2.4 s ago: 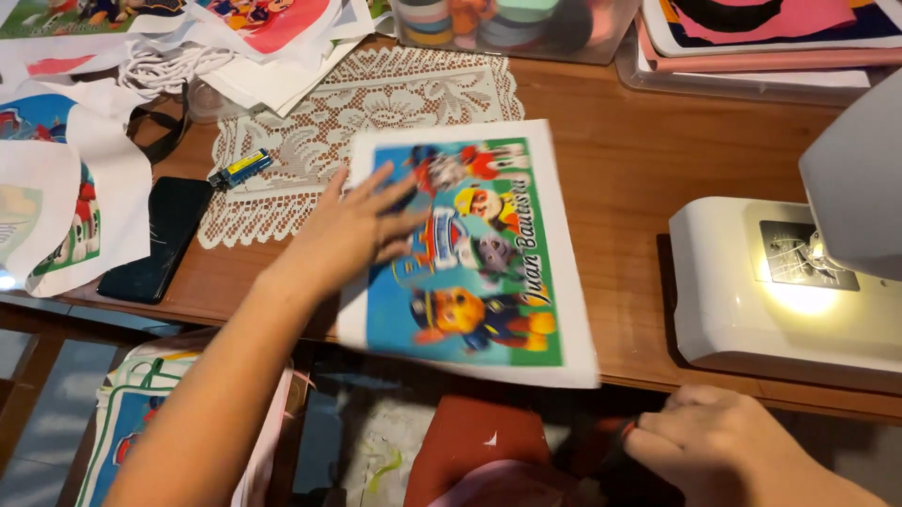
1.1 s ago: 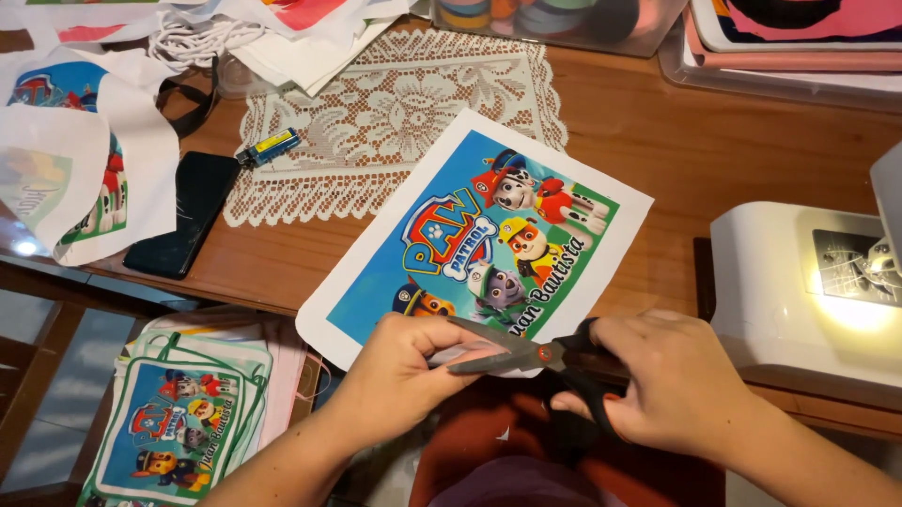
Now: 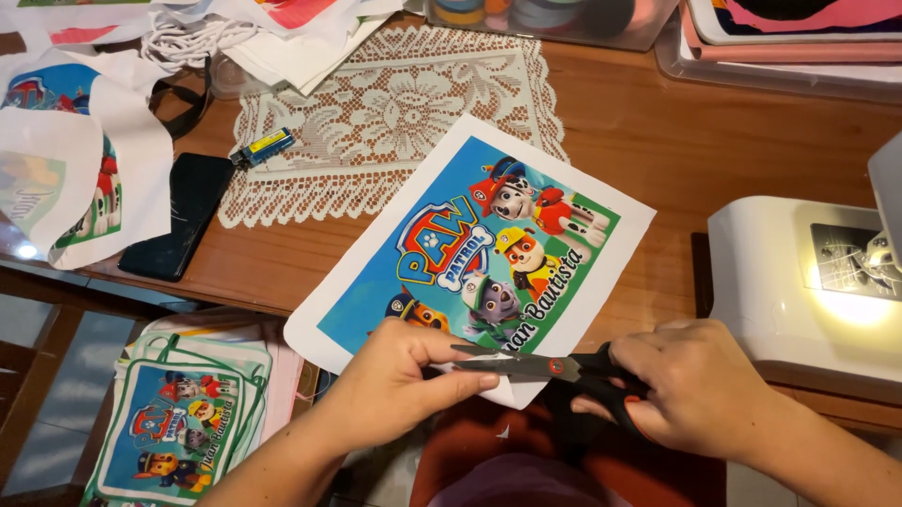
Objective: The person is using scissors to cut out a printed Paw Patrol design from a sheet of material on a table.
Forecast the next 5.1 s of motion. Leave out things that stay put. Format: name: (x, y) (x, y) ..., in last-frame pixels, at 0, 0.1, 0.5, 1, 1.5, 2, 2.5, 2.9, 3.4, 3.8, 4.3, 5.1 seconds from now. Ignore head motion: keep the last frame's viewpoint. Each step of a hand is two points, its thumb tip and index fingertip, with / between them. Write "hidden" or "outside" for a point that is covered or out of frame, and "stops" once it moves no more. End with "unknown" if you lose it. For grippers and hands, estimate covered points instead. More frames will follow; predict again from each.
Paw Patrol printed fabric sheet: (472, 261) (471, 261) (471, 266) (473, 275) (479, 273) (479, 230) (472, 244) (471, 255) (473, 257) (474, 259) (475, 263) (477, 277)
black and red scissors: (555, 368) (555, 367) (553, 376) (554, 376) (633, 450) (608, 433) (641, 424) (605, 360) (576, 368) (572, 370) (583, 379) (586, 388)
left hand: (493, 383)/(497, 384) (488, 379)/(497, 376) (494, 388)/(501, 388) (504, 397)/(481, 406) (481, 372)/(477, 352) (446, 221)/(481, 185) (538, 365)/(557, 359) (514, 350)/(513, 351) (522, 365)/(524, 361) (520, 370)/(523, 363) (516, 381)/(528, 372) (520, 395)/(510, 393)
right hand: (580, 406)/(628, 382) (582, 405)/(628, 382) (580, 419)/(627, 388) (588, 411)/(640, 384) (638, 442)/(678, 474) (626, 430)/(624, 441) (640, 480)/(665, 440) (610, 430)/(655, 381) (588, 431)/(626, 374) (587, 430)/(635, 387) (604, 432)/(656, 411) (609, 437)/(663, 415)

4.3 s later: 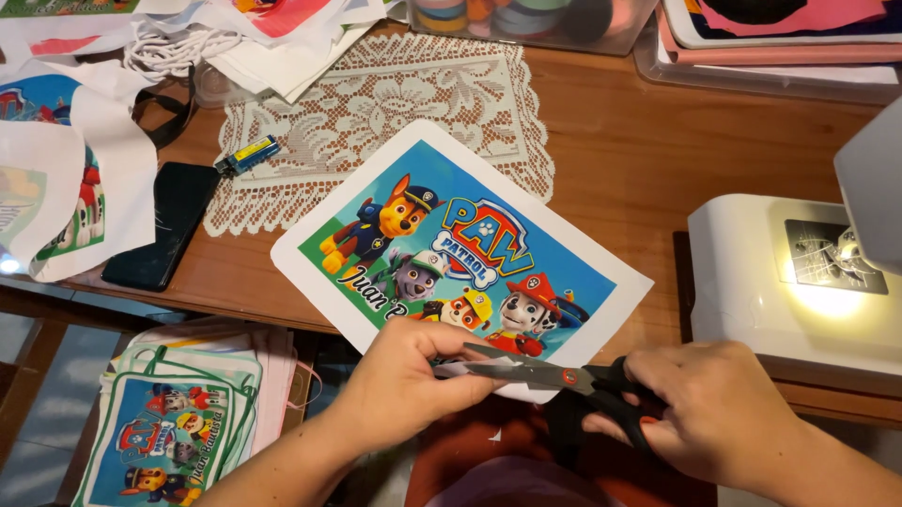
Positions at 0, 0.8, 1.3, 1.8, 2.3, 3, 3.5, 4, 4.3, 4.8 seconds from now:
Paw Patrol printed fabric sheet: (459, 265) (462, 278) (464, 283) (462, 282) (451, 220) (449, 249) (461, 263) (461, 272) (461, 284) (466, 295)
black and red scissors: (569, 377) (572, 386) (570, 384) (627, 471) (625, 440) (578, 347) (545, 356) (552, 367) (559, 372) (554, 378)
left hand: (502, 379)/(513, 371) (505, 393)/(496, 392) (510, 398)/(501, 392) (458, 314)/(452, 309) (492, 308)/(515, 236) (481, 342)/(489, 338) (489, 363)/(509, 358) (490, 378)/(508, 370) (487, 388)/(496, 385) (499, 390)/(491, 402)
right hand: (591, 428)/(640, 406) (596, 433)/(647, 410) (604, 419)/(662, 395) (648, 474)/(699, 490) (605, 485)/(668, 469) (586, 408)/(624, 361) (558, 410)/(590, 357) (573, 409)/(618, 380) (583, 409)/(625, 382) (577, 421)/(626, 388)

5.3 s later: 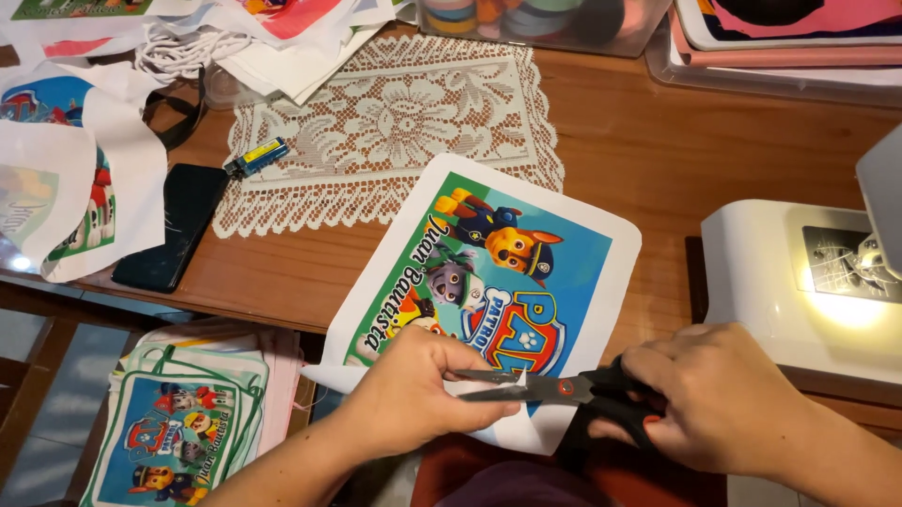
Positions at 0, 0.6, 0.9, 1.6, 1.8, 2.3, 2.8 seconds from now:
Paw Patrol printed fabric sheet: (479, 306) (487, 305) (491, 285) (507, 238) stops
black and red scissors: (565, 389) (627, 441) (642, 442) (542, 445) (494, 376) (332, 210) (305, 212)
left hand: (515, 410)/(501, 412) (507, 405)/(494, 410) (472, 368)/(490, 334) (517, 326)/(542, 259) (572, 420)/(578, 358) (339, 223)/(314, 201) (208, 219)/(170, 189)
right hand: (596, 430)/(647, 391) (677, 469)/(683, 474) (685, 446)/(693, 486) (589, 457)/(577, 389) (544, 432)/(541, 386) (500, 384)/(513, 332) (483, 383)/(492, 323)

